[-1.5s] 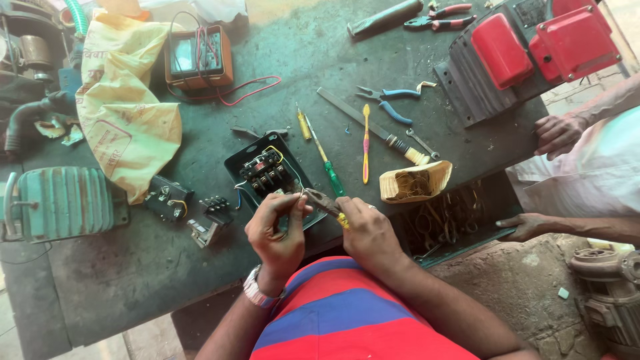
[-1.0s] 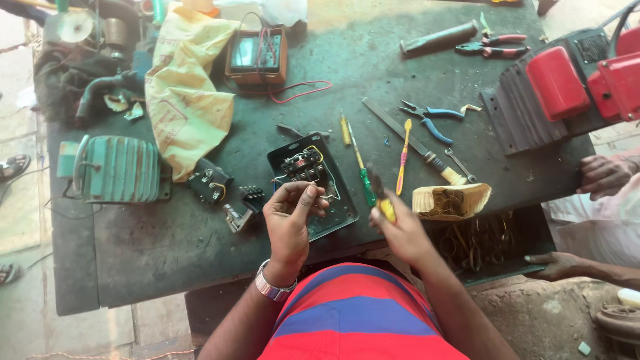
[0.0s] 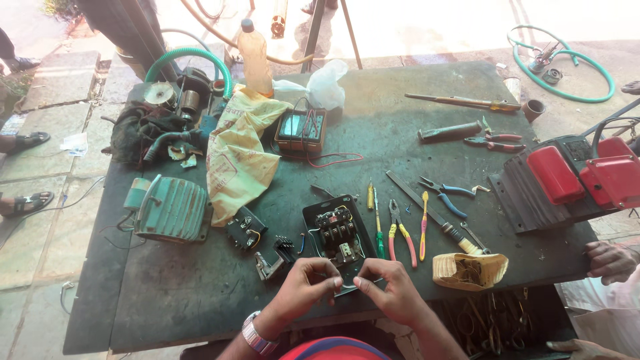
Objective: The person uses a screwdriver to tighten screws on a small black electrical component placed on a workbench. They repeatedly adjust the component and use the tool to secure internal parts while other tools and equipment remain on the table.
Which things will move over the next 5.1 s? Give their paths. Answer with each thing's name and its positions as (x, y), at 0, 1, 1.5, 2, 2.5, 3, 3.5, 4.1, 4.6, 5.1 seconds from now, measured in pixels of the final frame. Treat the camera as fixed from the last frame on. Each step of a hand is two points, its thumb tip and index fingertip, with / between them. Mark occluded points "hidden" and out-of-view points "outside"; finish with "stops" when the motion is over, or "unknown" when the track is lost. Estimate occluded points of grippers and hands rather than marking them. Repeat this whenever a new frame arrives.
green-handled screwdriver: (378, 226) (378, 226) (380, 219) (412, 206) (336, 201) (327, 200) (323, 199) (319, 203) (322, 206) (383, 208)
short white wire: (347, 287) (342, 276) (319, 255) (319, 238) (324, 240) (323, 240) (322, 241) (325, 240) (324, 232) (322, 222)
left hand: (340, 279)/(337, 283) (329, 281)/(331, 289) (303, 261)/(310, 266) (302, 239)/(306, 244) (307, 235)/(304, 239) (308, 237)/(302, 239) (306, 237)/(301, 240) (308, 236)/(307, 242) (307, 232)/(311, 238) (310, 228)/(319, 230)
right hand: (358, 280)/(363, 281) (361, 263)/(354, 266) (377, 243)/(391, 242) (426, 204)/(442, 192) (355, 207)/(358, 190) (347, 210)/(345, 195) (341, 212)/(339, 196) (337, 215)/(335, 200) (350, 210)/(340, 191) (381, 196)/(395, 168)

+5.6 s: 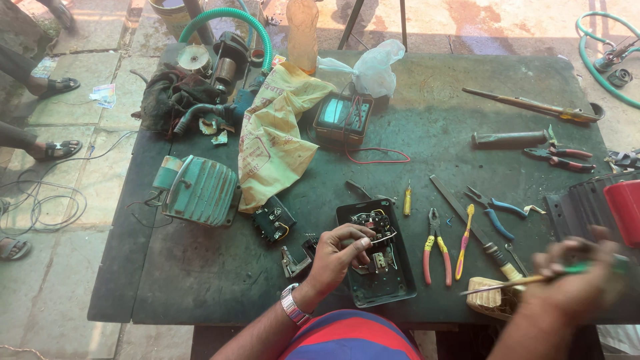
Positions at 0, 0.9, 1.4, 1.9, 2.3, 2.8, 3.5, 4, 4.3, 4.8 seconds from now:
green-handled screwdriver: (545, 277) (397, 259) (459, 271) (430, 253) (409, 240) (402, 233) (398, 230) (390, 222) (390, 222) (399, 235)
short white wire: (382, 239) (365, 248) (368, 257) (348, 237) (372, 241) (366, 241) stops
left hand: (366, 241)/(372, 240) (355, 241)/(351, 240) (367, 256)/(361, 244) (351, 244)/(343, 224) (360, 255)/(350, 227) (363, 253)/(346, 220) (367, 243)/(344, 211) (367, 244)/(345, 212) (366, 244)/(344, 213) (361, 241)/(357, 223)
right hand: (610, 248)/(593, 235) (374, 261)/(376, 252) (452, 251)/(449, 250) unknown

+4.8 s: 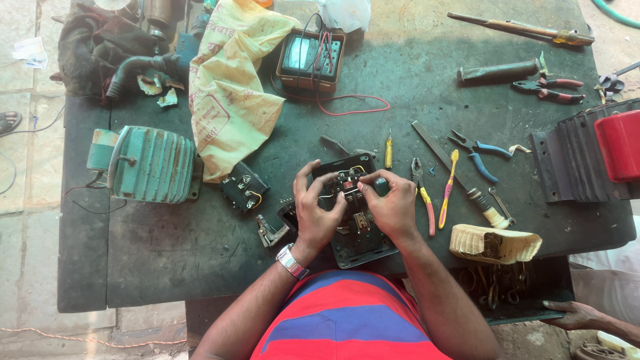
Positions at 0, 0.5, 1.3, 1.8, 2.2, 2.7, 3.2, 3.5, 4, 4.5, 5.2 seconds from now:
green-handled screwdriver: (381, 186) (382, 188) (382, 184) (380, 173) (411, 186) (378, 194) (371, 192) (376, 189) (372, 188) (364, 177) (361, 188)
short white wire: (346, 192) (350, 192) (350, 189) (351, 187) (352, 187) (352, 182) (352, 182) (353, 180) hidden hidden hidden
right hand: (361, 182)/(363, 178) (361, 185)/(362, 176) (363, 183)/(361, 172) (364, 176)/(362, 169) (390, 172)/(392, 169) (414, 191)/(401, 193) (401, 187)/(389, 184) (403, 180)/(387, 179) (394, 177)/(381, 178) (374, 177)/(355, 147) (349, 199)/(346, 167)

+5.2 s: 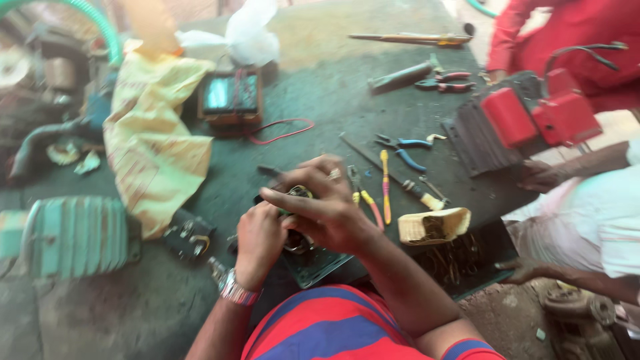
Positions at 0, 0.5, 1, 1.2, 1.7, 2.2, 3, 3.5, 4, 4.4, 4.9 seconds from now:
left hand: (288, 214)/(281, 213) (283, 209)/(282, 200) (284, 210)/(290, 200) (285, 208)/(291, 196) (286, 209)/(291, 195) (283, 211)/(285, 202) (284, 212)/(284, 203) (265, 204)/(258, 168) (291, 200)/(293, 181) (308, 211)/(313, 194) (295, 190)/(282, 165)
right hand: (283, 222)/(270, 194) (284, 219)/(272, 197) (297, 213)/(281, 193) (295, 217)/(279, 199) (286, 210)/(279, 199) (277, 223)/(294, 220) (270, 215)/(271, 213) (271, 209)/(258, 209) (265, 205)/(257, 202) (282, 189)/(275, 175) (264, 202)/(256, 201)

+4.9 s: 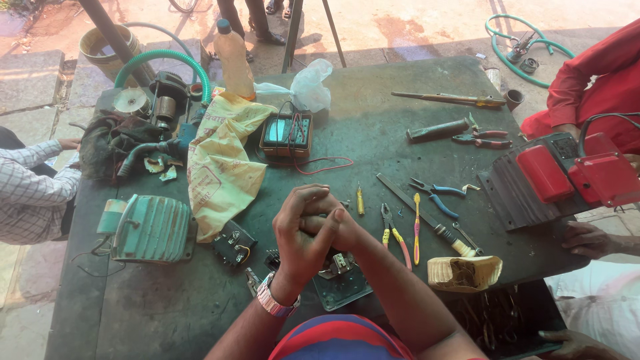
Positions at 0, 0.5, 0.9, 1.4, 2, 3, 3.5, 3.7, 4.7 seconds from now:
green-handled screwdriver: hidden hidden hidden hidden (389, 210) (354, 236) stops
left hand: (332, 213)/(323, 191) (326, 224)/(340, 212) (330, 218)/(325, 185) (336, 214)/(334, 186) (334, 231)/(332, 224) (325, 241)/(330, 237) (327, 242)/(328, 239) (326, 242)/(329, 240) (335, 236)/(328, 235)
right hand: (302, 226)/(296, 224) (306, 212)/(300, 202) (323, 212)/(317, 226) (320, 201)/(316, 209) (367, 206)/(368, 202) (344, 233)/(339, 229) (340, 239)/(338, 233) (342, 235)/(346, 230) (343, 239)/(348, 233)

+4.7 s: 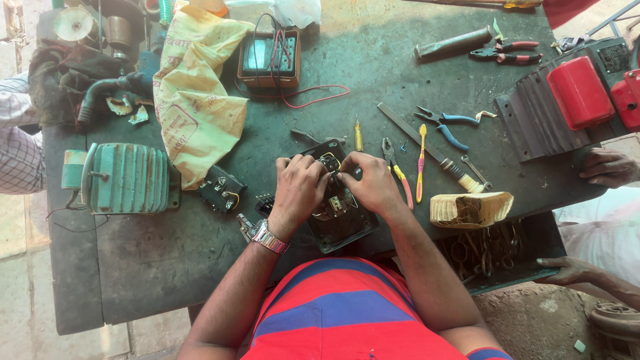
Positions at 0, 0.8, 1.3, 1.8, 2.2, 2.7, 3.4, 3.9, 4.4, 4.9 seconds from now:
green-handled screwdriver: (356, 173) (361, 160) (363, 156) (360, 154) (342, 157) (343, 159) (351, 162) (344, 159) (335, 162) (341, 163)
left hand: (331, 173)/(324, 173) (332, 175)/(333, 165) (332, 175)/(339, 162) (332, 175)/(338, 162) (332, 176)/(333, 166) (333, 176)/(320, 176) (333, 175)/(319, 163) (334, 175)/(322, 173) (324, 180)/(323, 176) (324, 182)/(321, 178)
right hand: (340, 175)/(345, 169) (380, 129)/(380, 141) (390, 136)/(381, 135) (387, 144)/(373, 141) (350, 154)/(340, 132) (348, 158)/(341, 135) (353, 161)/(348, 138) (359, 160)/(341, 139) (350, 175)/(335, 160) (354, 165)/(345, 156)

